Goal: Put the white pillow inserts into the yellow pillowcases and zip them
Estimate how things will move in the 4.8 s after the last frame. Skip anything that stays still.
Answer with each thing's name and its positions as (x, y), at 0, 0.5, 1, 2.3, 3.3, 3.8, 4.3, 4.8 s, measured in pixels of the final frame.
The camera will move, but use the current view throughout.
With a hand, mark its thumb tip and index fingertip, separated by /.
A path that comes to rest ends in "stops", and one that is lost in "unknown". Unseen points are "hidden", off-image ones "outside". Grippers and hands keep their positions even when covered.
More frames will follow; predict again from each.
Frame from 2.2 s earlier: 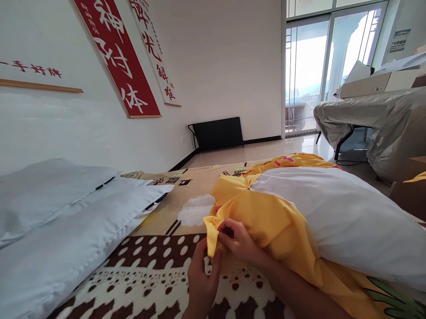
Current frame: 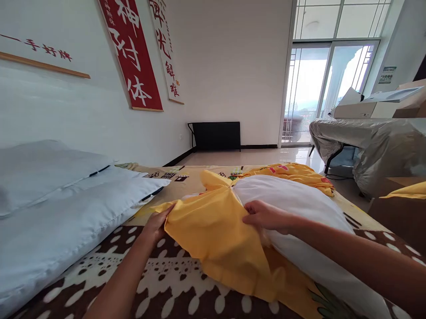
yellow pillowcase: (223, 237) (244, 228) (242, 221) (237, 227) (259, 225) (260, 227) (256, 225) (249, 221)
white pillow insert: (310, 226) (310, 226) (306, 222) (313, 225) (338, 219) (330, 211) stops
right hand: (243, 223)/(244, 224) (264, 200)/(271, 199) (248, 182)/(250, 186) (262, 195)/(263, 203) (285, 196)/(289, 204) (247, 188)/(246, 186) (229, 198)/(228, 200) (226, 193)/(226, 193)

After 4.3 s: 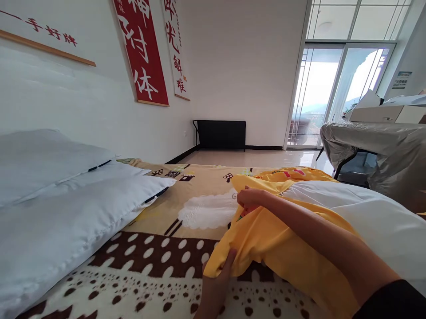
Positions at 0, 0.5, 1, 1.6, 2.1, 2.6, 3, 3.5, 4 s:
yellow pillowcase: (283, 241) (273, 235) (277, 238) (285, 226) (289, 238) (291, 236) (304, 250) (289, 246) (293, 242)
left hand: (238, 255)/(229, 256) (228, 244)/(221, 239) (222, 244)/(218, 241) (234, 230)/(236, 231) (241, 214)/(236, 214) unknown
right hand: (247, 205)/(246, 206) (242, 198)/(242, 198) (246, 194)/(247, 198) (290, 271)/(282, 275) (351, 257)/(337, 247) (375, 267)/(360, 260) (334, 217)/(330, 219) (319, 214)/(320, 215) (302, 198)/(304, 201)

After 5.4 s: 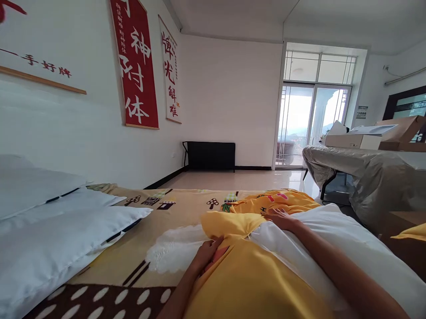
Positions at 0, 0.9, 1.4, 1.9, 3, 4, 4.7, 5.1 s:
yellow pillowcase: (246, 270) (242, 251) (228, 274) (227, 269) (231, 280) (231, 279) (228, 276) (228, 276)
white pillow insert: (319, 255) (347, 246) (349, 261) (339, 255) (344, 270) (345, 267) (344, 267) (340, 267)
left hand: (226, 236)/(224, 249) (194, 228)/(199, 219) unknown
right hand: (269, 226)/(263, 218) (302, 228)/(296, 224) (225, 246)/(215, 224) (221, 216)/(224, 224) (184, 240)/(199, 246) (192, 225)/(205, 234) (193, 224)/(202, 227) (183, 236)/(184, 236)

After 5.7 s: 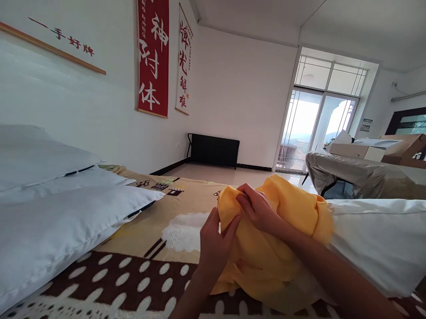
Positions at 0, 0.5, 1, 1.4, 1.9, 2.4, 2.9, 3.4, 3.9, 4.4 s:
yellow pillowcase: (270, 244) (266, 244) (262, 240) (263, 242) (262, 242) (268, 247) (271, 242) (274, 239) (281, 242) (268, 242)
white pillow insert: (366, 246) (366, 246) (367, 245) (367, 246) (367, 244) (367, 246) (368, 245) (369, 246) (379, 252) (380, 251)
left hand: (238, 218)/(230, 220) (235, 217)/(230, 216) (219, 207)/(221, 207) (238, 220)/(231, 221) (231, 211)/(228, 209) (223, 213)/(219, 218) (241, 220)/(231, 218) (248, 224)/(244, 220) unknown
right hand: (238, 196)/(238, 200) (231, 206)/(229, 209) (238, 199)/(243, 204) (247, 196)/(254, 202) (243, 204)/(247, 202) (229, 218)/(225, 214) (241, 197)/(239, 203) (250, 189)/(244, 195) (237, 207)/(233, 212) (225, 210)/(221, 215)

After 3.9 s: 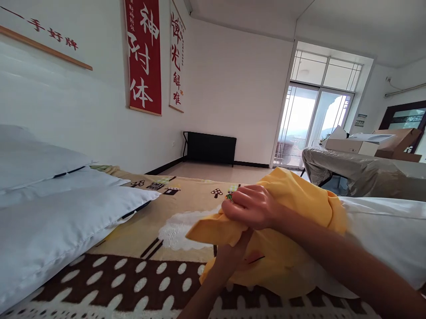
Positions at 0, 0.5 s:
yellow pillowcase: (276, 237) (264, 237)
right hand: (232, 204)/(228, 209) (220, 207)/(217, 212)

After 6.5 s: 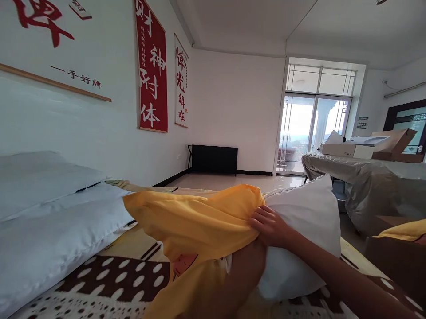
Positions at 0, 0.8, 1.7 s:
white pillow insert: (300, 235) (293, 232) (295, 243)
left hand: (255, 245)/(260, 237) (225, 245)/(228, 246) (233, 264)/(237, 272)
right hand: (256, 224)/(253, 228) (245, 244)/(248, 238) (255, 202)/(254, 198)

